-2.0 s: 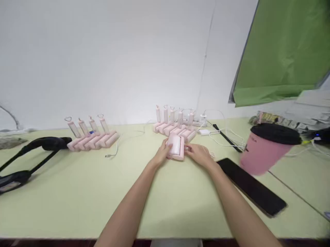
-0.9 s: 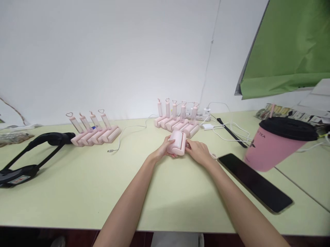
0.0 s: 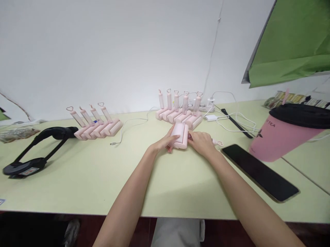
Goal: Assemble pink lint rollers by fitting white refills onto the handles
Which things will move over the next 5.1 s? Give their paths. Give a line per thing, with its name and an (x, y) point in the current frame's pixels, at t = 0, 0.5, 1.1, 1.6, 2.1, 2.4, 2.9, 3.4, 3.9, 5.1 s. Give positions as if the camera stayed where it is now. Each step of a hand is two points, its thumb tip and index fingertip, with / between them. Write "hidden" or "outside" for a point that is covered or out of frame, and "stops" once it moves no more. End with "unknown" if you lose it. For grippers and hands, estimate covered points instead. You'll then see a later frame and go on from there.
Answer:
pink lint roller with heart handle: (185, 137) (187, 133) (188, 135) (189, 138) (191, 131) (195, 128) (193, 132) stops
translucent pink roller cover: (178, 134) (178, 129) (178, 131) (182, 135) (181, 128) (176, 126) (179, 129) (177, 128) (179, 128) (180, 130)
left hand: (181, 136)/(177, 127) (173, 127)/(174, 124) (174, 126)/(175, 123) (182, 134)/(181, 126) (178, 127)/(173, 117) (175, 126)/(170, 116) (177, 128)/(172, 117) (178, 129)/(173, 114) (179, 129)/(170, 114) (180, 129)/(173, 116)
right hand: (187, 138)/(190, 136) (189, 135)/(191, 136) (189, 138)/(192, 139) (194, 137)/(195, 138) (197, 130)/(197, 134) (199, 129)/(199, 132) (196, 131)/(197, 134) stops

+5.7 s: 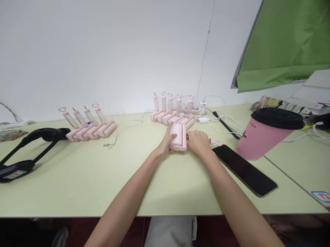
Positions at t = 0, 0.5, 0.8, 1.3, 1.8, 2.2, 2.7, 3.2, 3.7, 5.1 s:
pink lint roller with heart handle: (184, 137) (179, 131) (181, 135) (183, 134) (185, 136) (186, 137) (187, 137) (189, 138) stops
translucent pink roller cover: (176, 134) (170, 129) (173, 131) (174, 131) (174, 133) (176, 134) (178, 134) (179, 135) stops
left hand: (176, 134)/(169, 123) (174, 136)/(168, 119) (175, 131)/(172, 127) (176, 130)/(175, 131) (176, 129)/(179, 134) (177, 129)/(181, 138) (179, 131)/(181, 139) unknown
right hand: (186, 136)/(188, 137) (184, 133)/(184, 130) (184, 135)/(186, 136) (185, 135)/(188, 136) (185, 138)/(188, 141) (187, 140)/(191, 144) (188, 142)/(193, 145) (189, 143)/(194, 145) (189, 143)/(196, 145) (189, 145)/(196, 146)

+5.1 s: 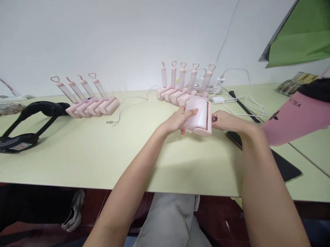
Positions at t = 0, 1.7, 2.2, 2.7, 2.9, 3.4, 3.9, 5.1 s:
pink lint roller with heart handle: (208, 118) (207, 115) (202, 122) (200, 120) (201, 118) (197, 118) (199, 111) (196, 115)
translucent pink roller cover: (196, 113) (192, 111) (193, 117) (192, 116) (192, 114) (188, 116) (185, 111) (183, 114)
left hand: (199, 111)/(193, 109) (189, 108)/(192, 121) (194, 115)/(188, 118) (194, 114)/(188, 115) (191, 112)/(187, 114) (194, 117)/(186, 103) (195, 121)/(191, 109) (193, 122)/(189, 109)
right hand: (204, 128)/(211, 129) (206, 120)/(209, 125) (203, 123)/(204, 125) (201, 121)/(202, 124) (202, 121)/(203, 125) (202, 116)/(202, 119) (203, 113)/(203, 114) (203, 115)/(202, 118)

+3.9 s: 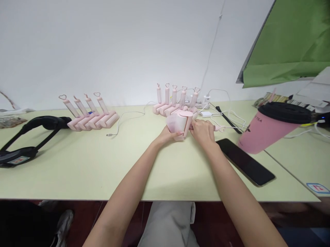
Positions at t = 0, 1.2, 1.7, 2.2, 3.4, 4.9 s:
pink lint roller with heart handle: (188, 124) (186, 128) (188, 129) (186, 128) (197, 108) (201, 114)
translucent pink roller cover: (176, 124) (175, 126) (175, 127) (178, 126) (193, 117) (199, 120)
left hand: (184, 132)/(182, 122) (184, 134)/(180, 122) (186, 138)/(182, 124) (189, 137)/(178, 124) (161, 116)/(165, 120) (120, 121)/(108, 117)
right hand: (192, 126)/(193, 126) (193, 128)/(192, 130) (193, 128)/(193, 131) (191, 129)/(190, 129) (190, 122)/(197, 109) (178, 134)/(169, 133)

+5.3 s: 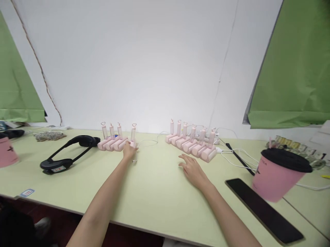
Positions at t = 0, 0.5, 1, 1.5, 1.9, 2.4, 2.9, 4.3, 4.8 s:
pink lint roller with heart handle: (133, 140) (166, 160) (192, 160) (193, 161) (195, 164) (190, 162) (195, 161) (195, 162) (205, 162)
translucent pink roller cover: (133, 147) (157, 169) (184, 158) (171, 152) (152, 146) (147, 147) stops
white lint refill roll: hidden (158, 170) (184, 158) (186, 157) (188, 160) (184, 155) (161, 149) (157, 152) (165, 153)
left hand: (136, 147)/(129, 142) (160, 147)/(161, 145) (175, 151)/(182, 155) (169, 159)/(163, 150) (151, 151)/(147, 143) (191, 161)/(185, 156) (164, 150)/(157, 141) (181, 164)/(177, 159) (168, 158)/(167, 152)
right hand: (185, 166)/(179, 166) (183, 165)/(176, 157) (195, 163)/(195, 160) (199, 165)/(200, 163) (200, 167)/(200, 167) (193, 164)/(193, 164) (198, 160)/(194, 155) (191, 162)/(193, 160) (186, 163)/(185, 160)

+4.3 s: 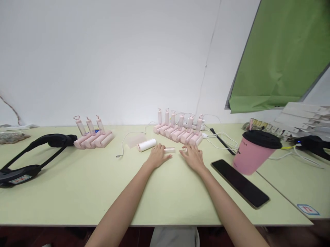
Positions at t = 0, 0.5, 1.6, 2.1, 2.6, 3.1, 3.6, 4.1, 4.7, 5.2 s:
pink lint roller with heart handle: (185, 150) (195, 149) (190, 148) stops
white lint refill roll: (147, 145) (155, 145) (171, 150) (170, 152) (167, 153) (166, 161) (168, 152) stops
pink roller core tube: (169, 150) hidden hidden hidden hidden hidden (148, 142) stops
left hand: (172, 154)/(168, 149) (158, 149)/(157, 143) (174, 153)/(174, 145) (170, 154)/(171, 148) (165, 157)/(167, 151) (164, 165)/(167, 156) (173, 160)/(170, 145) (161, 156)/(161, 146) (163, 156)/(162, 143) (164, 157)/(167, 147)
right hand: (181, 150)/(183, 148) (177, 152)/(176, 149) (178, 147)/(175, 142) (176, 148)/(174, 145) (173, 151)/(168, 146) (179, 151)/(175, 149) (174, 155)/(172, 147) (177, 154)/(176, 147) (175, 157)/(176, 148) (173, 159)/(175, 152)

